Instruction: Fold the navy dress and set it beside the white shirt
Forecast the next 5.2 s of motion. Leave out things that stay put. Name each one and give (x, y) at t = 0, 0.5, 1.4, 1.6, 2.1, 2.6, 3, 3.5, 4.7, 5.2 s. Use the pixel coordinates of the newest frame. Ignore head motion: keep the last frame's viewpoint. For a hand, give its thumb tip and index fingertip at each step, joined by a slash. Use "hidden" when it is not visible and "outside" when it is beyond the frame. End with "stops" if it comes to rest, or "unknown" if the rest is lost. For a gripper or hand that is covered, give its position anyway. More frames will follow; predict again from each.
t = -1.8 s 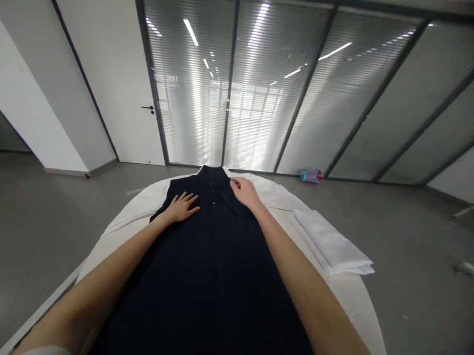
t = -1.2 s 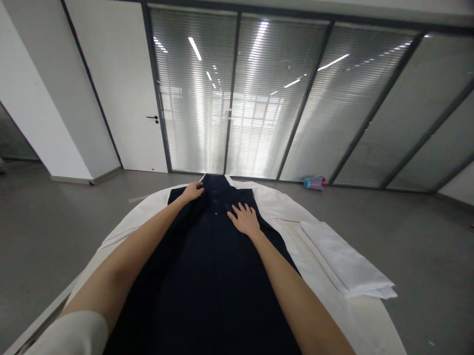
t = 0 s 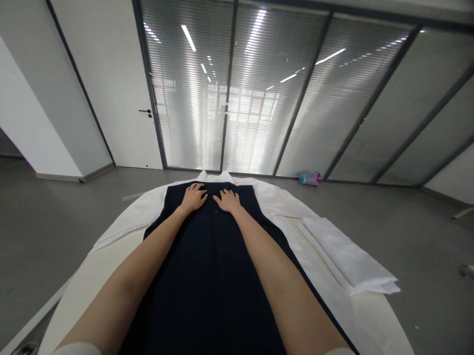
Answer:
navy sleeveless dress: (213, 261) (211, 265) (210, 265) (212, 265) (212, 278) (212, 278) (212, 278) (216, 275) (209, 269) (203, 270)
left hand: (206, 195)/(208, 192) (210, 198)/(210, 194) (209, 198)/(210, 191) (208, 198)/(210, 191) (203, 210)/(206, 205) (167, 317)/(181, 282) outside outside outside unknown
right hand: (214, 195)/(220, 192) (209, 191)/(215, 186) (211, 197)/(217, 190) (211, 197)/(217, 191) (219, 198)/(221, 192) (255, 267)/(250, 248) (301, 274)/(307, 271) (302, 274)/(302, 270) (247, 192)/(253, 190) (215, 193)/(218, 191)

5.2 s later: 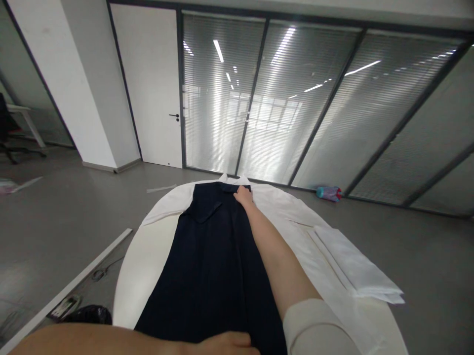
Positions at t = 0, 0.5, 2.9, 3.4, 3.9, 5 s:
right hand: (236, 194)/(238, 192) (234, 194)/(236, 195) (235, 193)/(236, 195) (230, 192)/(236, 190) (229, 203)/(235, 198) (232, 204)/(240, 198)

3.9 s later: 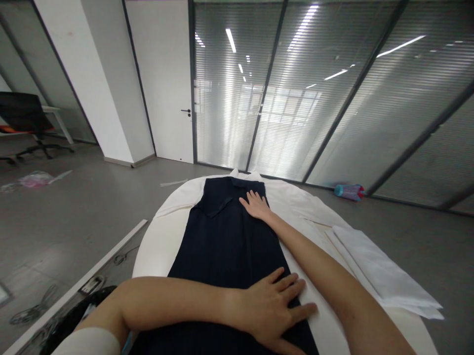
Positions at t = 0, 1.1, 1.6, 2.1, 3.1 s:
navy sleeveless dress: (228, 254) (228, 254) (228, 254) (224, 255) (235, 268)
left hand: outside/(318, 305) outside unknown
right hand: (239, 198)/(246, 193) (243, 199)/(252, 194) (243, 188)/(252, 184) (228, 181)/(234, 181) (234, 191)/(237, 196)

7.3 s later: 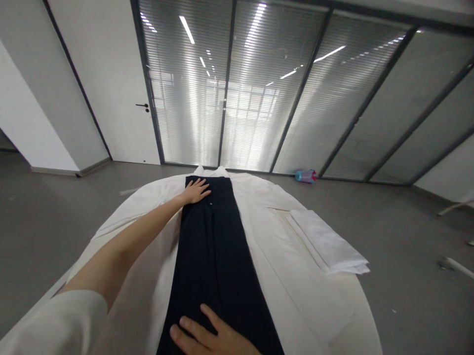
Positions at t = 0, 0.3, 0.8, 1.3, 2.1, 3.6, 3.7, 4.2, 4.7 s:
navy sleeveless dress: (212, 254) (212, 254) (212, 254) (212, 254) (214, 234) (213, 245) (213, 245) (213, 245) hidden
left hand: (211, 192)/(210, 186) (229, 221)/(229, 207) outside/(234, 303) outside (154, 324)/(157, 324) (199, 292)/(207, 255) (194, 293)/(202, 255) (186, 180)/(186, 185) unknown
right hand: outside outside outside outside (279, 302)/(274, 306) (240, 282)/(236, 250) (244, 282)/(240, 249) (242, 239)/(237, 237) (240, 246)/(234, 240)

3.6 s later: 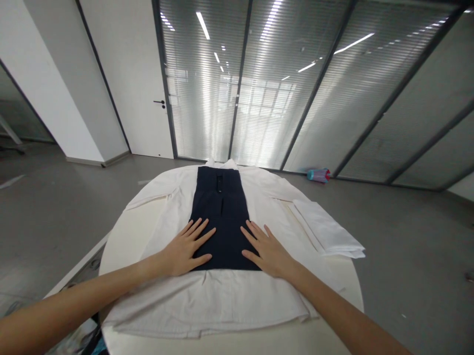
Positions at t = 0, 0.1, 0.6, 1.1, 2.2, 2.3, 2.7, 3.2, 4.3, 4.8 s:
navy sleeveless dress: (221, 220) (221, 220) (221, 220) hidden (220, 226) (220, 226) (220, 227) stops
left hand: (208, 256)/(215, 229) (204, 256)/(211, 229) (200, 167)/(199, 172) unknown
right hand: (243, 252)/(240, 228) (246, 252)/(244, 228) (246, 218)/(242, 218) (244, 225)/(239, 220) (242, 176)/(244, 179) (240, 178)/(244, 176) (239, 201)/(239, 196) (239, 206)/(240, 201) (218, 195)/(222, 187) (227, 193)/(233, 185)

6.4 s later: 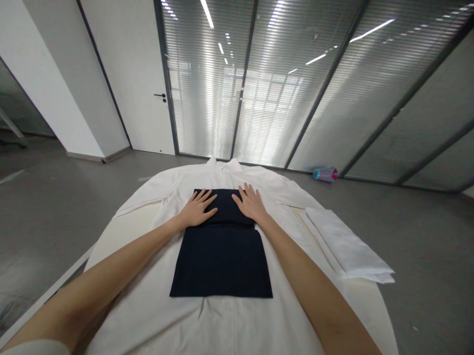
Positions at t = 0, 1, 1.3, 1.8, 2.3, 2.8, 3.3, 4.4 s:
right hand: (231, 196)/(239, 186) (221, 201)/(227, 191) (229, 199)/(234, 189) (221, 199)/(224, 188) (218, 206)/(221, 193) unknown

